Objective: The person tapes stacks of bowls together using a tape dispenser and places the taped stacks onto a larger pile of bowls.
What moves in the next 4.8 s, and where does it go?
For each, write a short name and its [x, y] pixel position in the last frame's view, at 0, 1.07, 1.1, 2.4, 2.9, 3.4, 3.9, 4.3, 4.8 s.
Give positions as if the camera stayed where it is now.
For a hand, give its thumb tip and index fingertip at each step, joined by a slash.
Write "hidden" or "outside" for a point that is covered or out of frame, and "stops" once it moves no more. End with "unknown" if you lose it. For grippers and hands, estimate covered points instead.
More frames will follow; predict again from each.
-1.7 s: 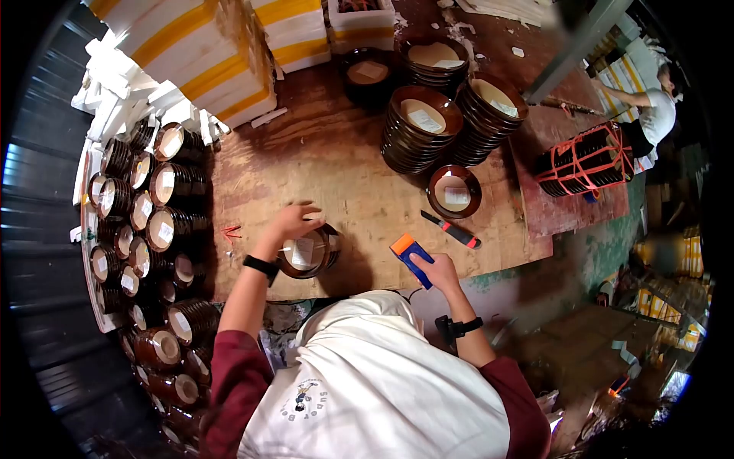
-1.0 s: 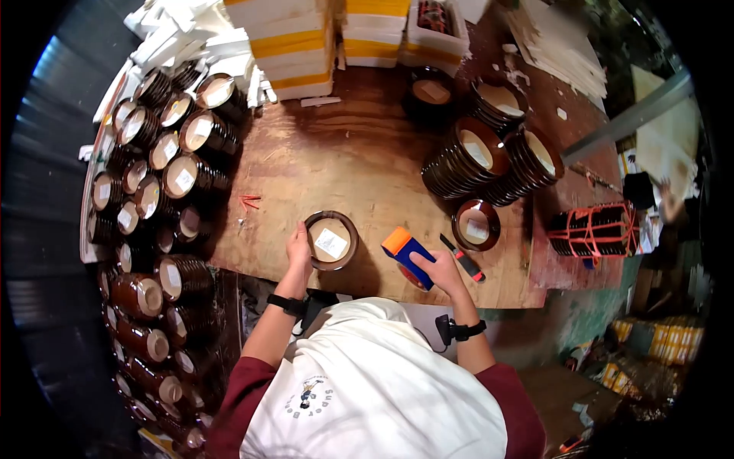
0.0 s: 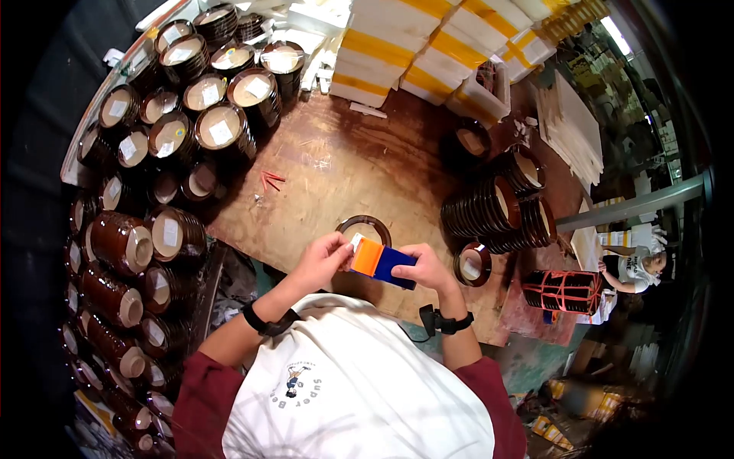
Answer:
blue and orange tape dispenser: [383, 263] [350, 219] [346, 219] [394, 216] [438, 231] [434, 256] [440, 265] stops
left hand: [350, 245]/[351, 252] [313, 226]/[310, 230] [316, 226]/[311, 230] [318, 225]/[337, 236] [381, 274]/[362, 220] [381, 270]/[371, 224] [380, 271]/[373, 224] [380, 272]/[374, 224] [379, 268]/[393, 240]
right hand: [390, 271]/[392, 268] [342, 217]/[387, 218] [336, 218]/[383, 217] [389, 213]/[424, 218] [441, 228]/[451, 235] [437, 256]/[438, 259] [445, 267]/[446, 266] [451, 267]/[452, 268] [445, 264]/[443, 268]

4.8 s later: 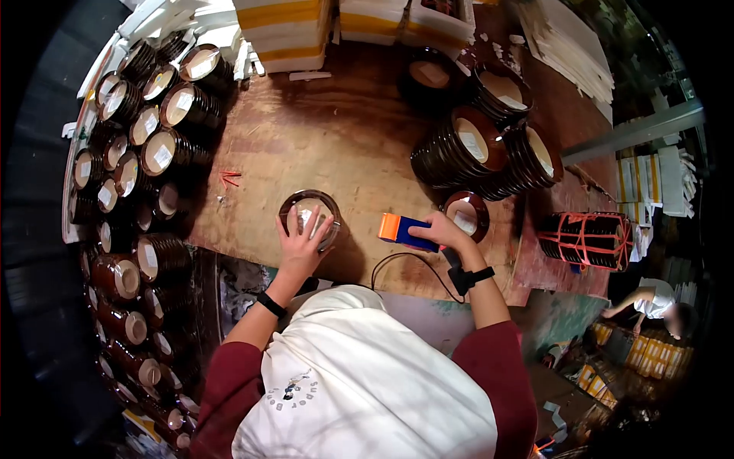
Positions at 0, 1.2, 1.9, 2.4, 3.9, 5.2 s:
short stack of brown glazed bowls: [310, 221] [308, 176] [325, 182] [331, 185] [322, 182] [319, 180]
blue and orange tape dispenser: [407, 232] [377, 229] [369, 227] [368, 256] [384, 264] [385, 239]
left hand: [330, 248]/[331, 217] [286, 147]/[276, 159] [351, 173]/[345, 145] [348, 153]/[330, 144] [348, 203]/[354, 183] [318, 215]/[325, 176]
right hand: [410, 231]/[414, 234] [390, 216]/[376, 228] [384, 215]/[372, 224] [376, 244]/[365, 255] [392, 248]/[378, 258] [375, 251]/[384, 255]

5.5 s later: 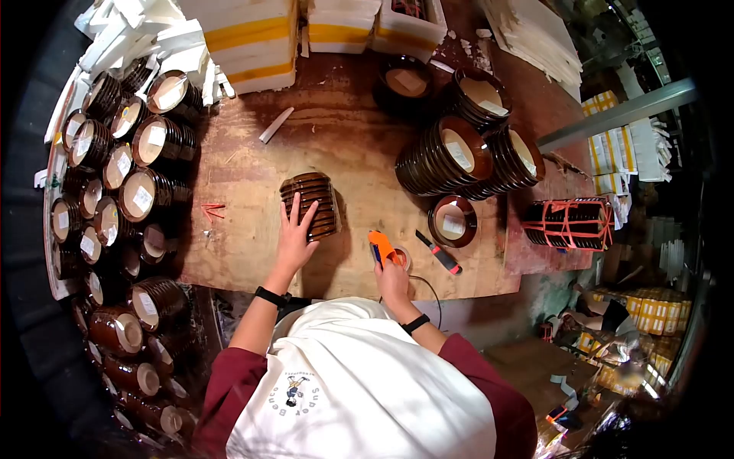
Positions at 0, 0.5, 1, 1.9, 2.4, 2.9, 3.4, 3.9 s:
short stack of brown glazed bowls: [310, 205] [306, 208] [300, 204] [307, 254] [314, 246] [311, 243] [313, 232] [311, 239]
left hand: [314, 242]/[317, 203] [314, 240]/[283, 199] [304, 229]/[275, 203] [275, 236]/[285, 244] [285, 230]/[298, 231] [277, 243]/[292, 254] [188, 304]/[200, 300] outside/[131, 446]
right hand: [377, 264]/[386, 268] [349, 197]/[347, 189] [303, 163]/[301, 167] [306, 221]/[299, 237] [331, 227]/[313, 229] [333, 220]/[314, 223] [315, 220]/[301, 225] [331, 221]/[318, 224]

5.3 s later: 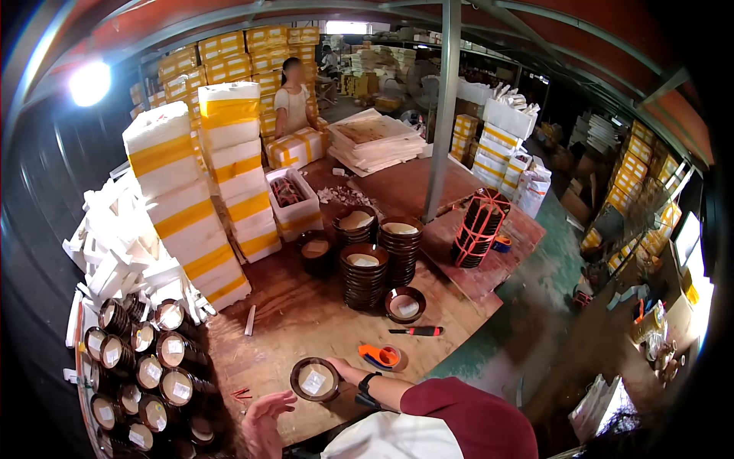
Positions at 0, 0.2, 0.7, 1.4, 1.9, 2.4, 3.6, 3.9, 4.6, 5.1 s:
left hand: [240, 414]/[271, 396] [251, 420]/[285, 396] [258, 413]/[291, 393] [262, 410]/[294, 392] unknown
right hand: [323, 359]/[319, 365] [322, 359]/[319, 364] [323, 359]/[320, 365] [323, 359]/[319, 366] [323, 359]/[320, 365] [324, 359]/[320, 365] [322, 359]/[315, 369] [338, 363]/[339, 372] [408, 374]/[404, 378] [397, 379]/[393, 383]

